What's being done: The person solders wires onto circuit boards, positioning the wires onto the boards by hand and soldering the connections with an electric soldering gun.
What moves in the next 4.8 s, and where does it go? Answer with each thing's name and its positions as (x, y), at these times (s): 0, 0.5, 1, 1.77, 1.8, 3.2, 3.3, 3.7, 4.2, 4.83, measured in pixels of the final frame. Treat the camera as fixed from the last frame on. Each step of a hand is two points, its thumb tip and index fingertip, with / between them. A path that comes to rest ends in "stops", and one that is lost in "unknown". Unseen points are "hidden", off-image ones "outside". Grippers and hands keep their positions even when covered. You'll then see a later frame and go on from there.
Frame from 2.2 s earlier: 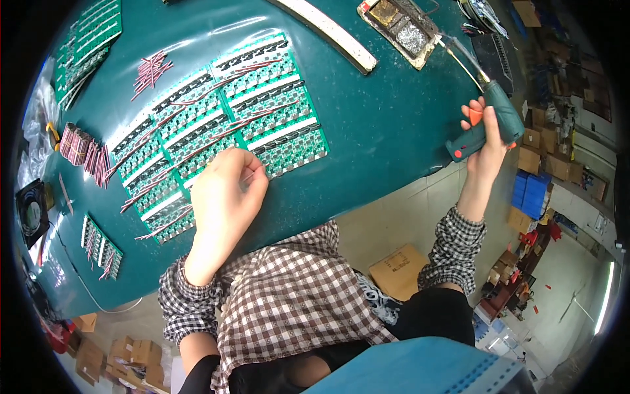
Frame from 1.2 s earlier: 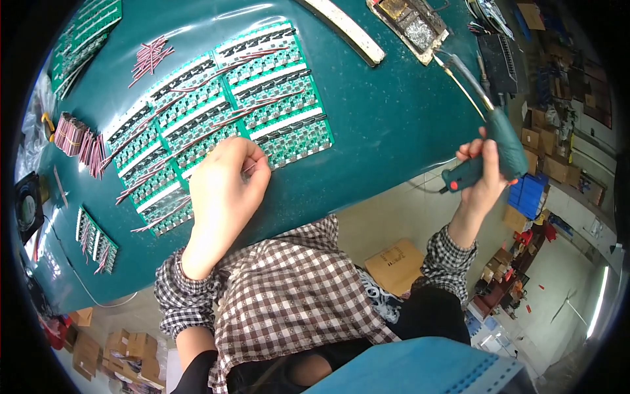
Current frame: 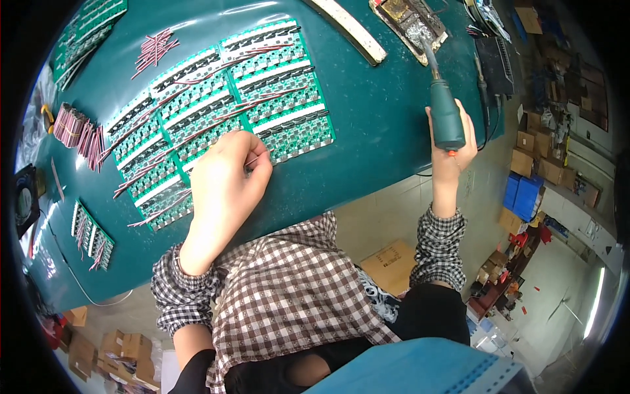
green soldering gun: (444, 105) (480, 114) (475, 119) (469, 145) (468, 145) (450, 172) (448, 174) (439, 177) (419, 183) (403, 185)
short red wire: (254, 161) (252, 162) (252, 161) (257, 156) (257, 157) (240, 155) (251, 153) (264, 148) stops
left hand: (260, 159)/(256, 157) (259, 160)/(254, 159) (258, 159)/(253, 158) (262, 157)/(256, 154) (262, 157)/(256, 154) (250, 151)/(246, 151) (257, 153)/(253, 148) (263, 147)/(259, 144) stops
right hand: (435, 116)/(453, 101) (455, 122)/(463, 111) (460, 132)/(468, 121) (480, 157)/(455, 150) (478, 157)/(454, 150) (450, 203)/(428, 171) (444, 205)/(426, 172) (436, 206)/(419, 176) (413, 211)/(403, 182) (396, 212)/(389, 186)

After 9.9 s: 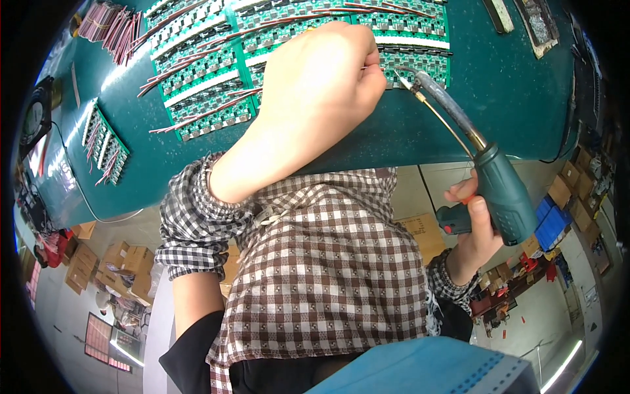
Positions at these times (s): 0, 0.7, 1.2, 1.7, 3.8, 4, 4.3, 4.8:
green soldering gun: (494, 170) (490, 170) (488, 170) (494, 173) (496, 173) (508, 172) (530, 170) (587, 124)
right hand: (475, 199)/(476, 166) (469, 198)/(472, 167) (461, 195)/(465, 183) (472, 200)/(477, 169) (474, 199)/(479, 169) unknown

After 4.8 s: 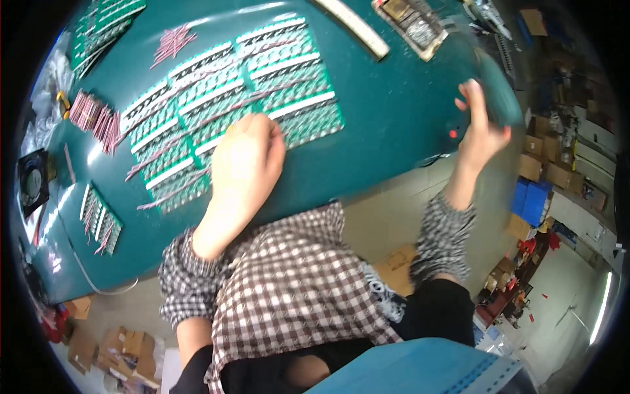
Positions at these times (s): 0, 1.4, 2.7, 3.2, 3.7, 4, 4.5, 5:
green soldering gun: (492, 87) (409, 180) (411, 181) (405, 182) (413, 185) (414, 182) (424, 171) (426, 163)
left hand: (278, 138)/(272, 136) (285, 132)/(282, 130) (286, 128)/(282, 128) (285, 127)/(282, 123) (284, 127)/(280, 124) (285, 126)/(283, 123) (283, 129)/(280, 125) (283, 135)/(280, 130)
right hand: (489, 101)/(491, 94) (391, 209)/(396, 180) (395, 209)/(397, 182) (387, 212)/(390, 185) (394, 213)/(397, 188) (394, 215)/(400, 186) (413, 198)/(406, 176) (421, 188)/(409, 167)

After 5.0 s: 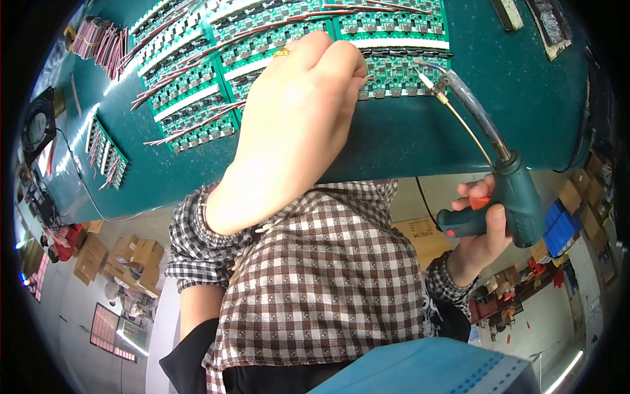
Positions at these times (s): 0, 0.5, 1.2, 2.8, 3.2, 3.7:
green soldering gun: (513, 177) (507, 176) (507, 176) (566, 168) (532, 177) (506, 186)
right hand: (498, 206)/(491, 169) (495, 207)/(487, 169) (496, 204)/(483, 173) (561, 190)/(546, 153) (519, 207)/(507, 167) (485, 219)/(484, 180)

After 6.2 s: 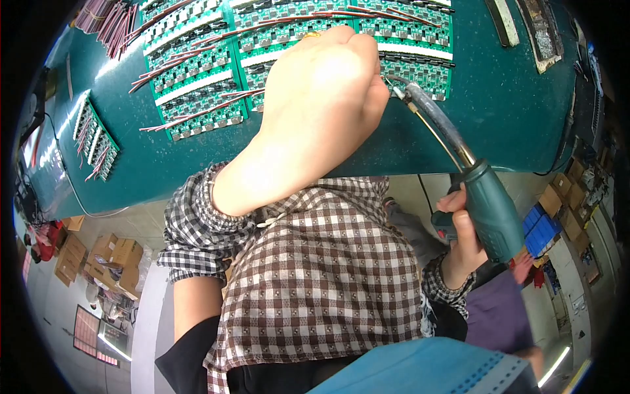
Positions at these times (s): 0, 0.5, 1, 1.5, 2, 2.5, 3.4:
green soldering gun: (484, 187) (483, 190) (510, 175) (514, 56) hidden hidden (558, 160)
right hand: (457, 213)/(464, 181) (456, 216)/(465, 182) (487, 191)/(475, 180) (529, 144)/(515, 131) (541, 118)/(526, 108) (546, 112)/(532, 101) (551, 182)/(544, 160)

